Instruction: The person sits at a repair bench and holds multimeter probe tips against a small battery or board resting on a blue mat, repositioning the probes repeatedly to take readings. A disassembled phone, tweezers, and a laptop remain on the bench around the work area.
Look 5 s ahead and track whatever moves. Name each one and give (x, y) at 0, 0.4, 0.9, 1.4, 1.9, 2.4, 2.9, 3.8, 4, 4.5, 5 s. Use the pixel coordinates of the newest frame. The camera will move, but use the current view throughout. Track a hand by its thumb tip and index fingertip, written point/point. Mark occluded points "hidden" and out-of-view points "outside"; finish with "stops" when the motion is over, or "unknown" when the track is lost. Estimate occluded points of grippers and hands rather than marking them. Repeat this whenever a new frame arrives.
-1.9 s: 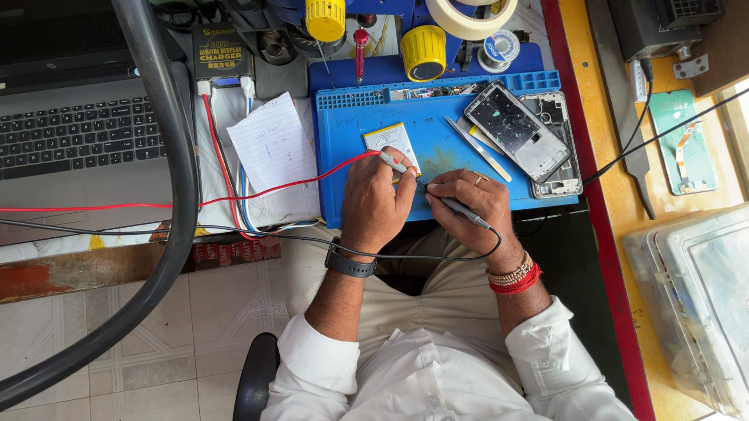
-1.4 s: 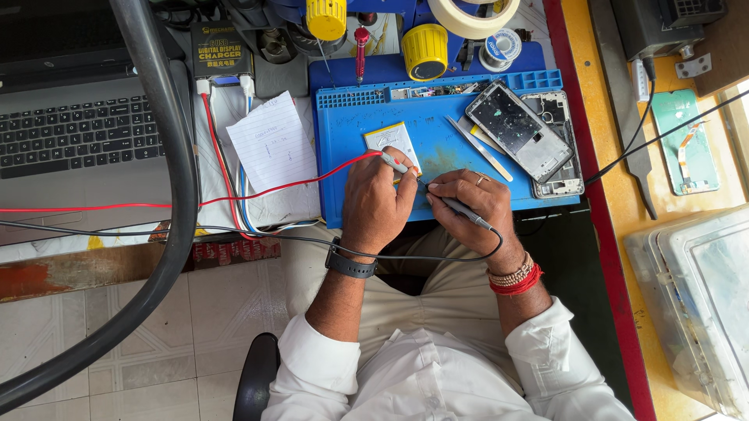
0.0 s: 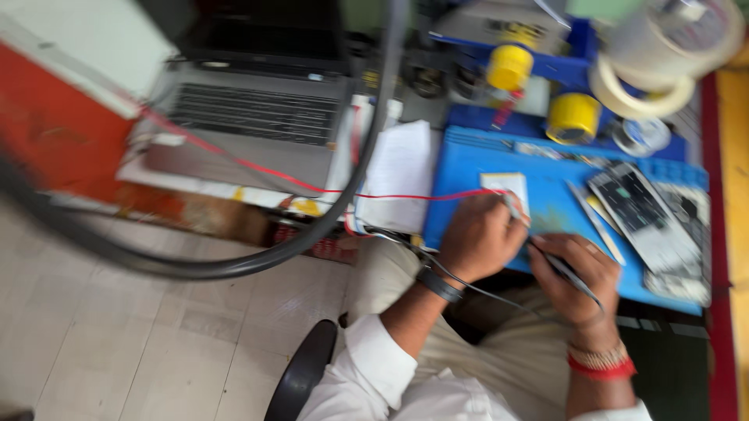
grey multimeter probe with red lead: (511, 207) (514, 196) (516, 201) (504, 214) (503, 216) (505, 216) (504, 214) (503, 215) stops

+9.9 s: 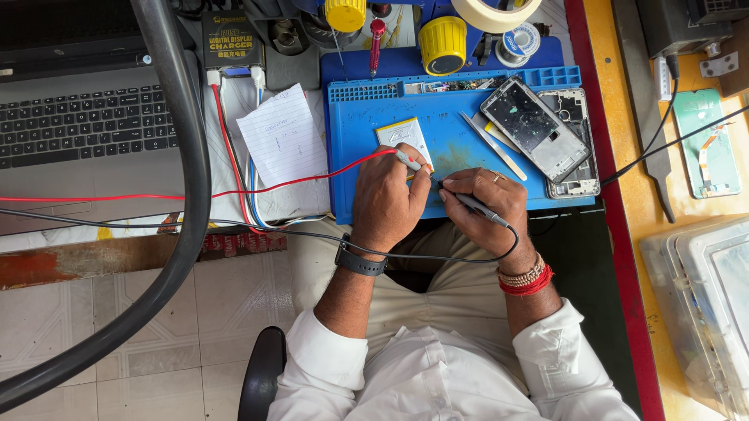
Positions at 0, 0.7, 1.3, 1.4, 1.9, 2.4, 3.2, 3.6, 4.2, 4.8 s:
grey multimeter probe with red lead: (408, 160) (408, 162) (406, 163) (406, 163) (405, 162) (403, 162) (406, 162) (405, 163) (388, 163) (381, 162)
grey multimeter probe with black lead: (476, 205) (476, 205) (475, 205) (475, 205) (473, 204) (472, 205) (475, 204) (474, 204) (466, 206) (458, 204)
left hand: (427, 168)/(422, 167) (428, 168)/(421, 166) (426, 169)/(421, 167) (427, 170)/(420, 168) (426, 170)/(419, 166) (426, 169)/(417, 166) (425, 170)/(418, 166) (426, 169)/(419, 166) (417, 172)/(413, 170) (411, 170)/(405, 167)

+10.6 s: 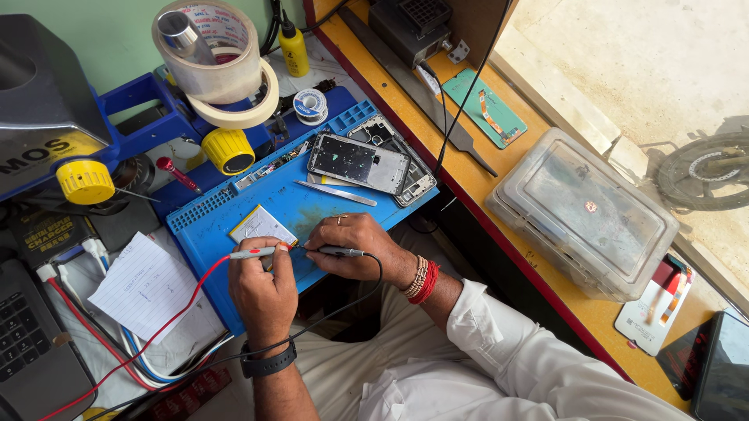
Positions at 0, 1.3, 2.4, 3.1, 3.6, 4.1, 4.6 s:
grey multimeter probe with red lead: (254, 251) (270, 247) stops

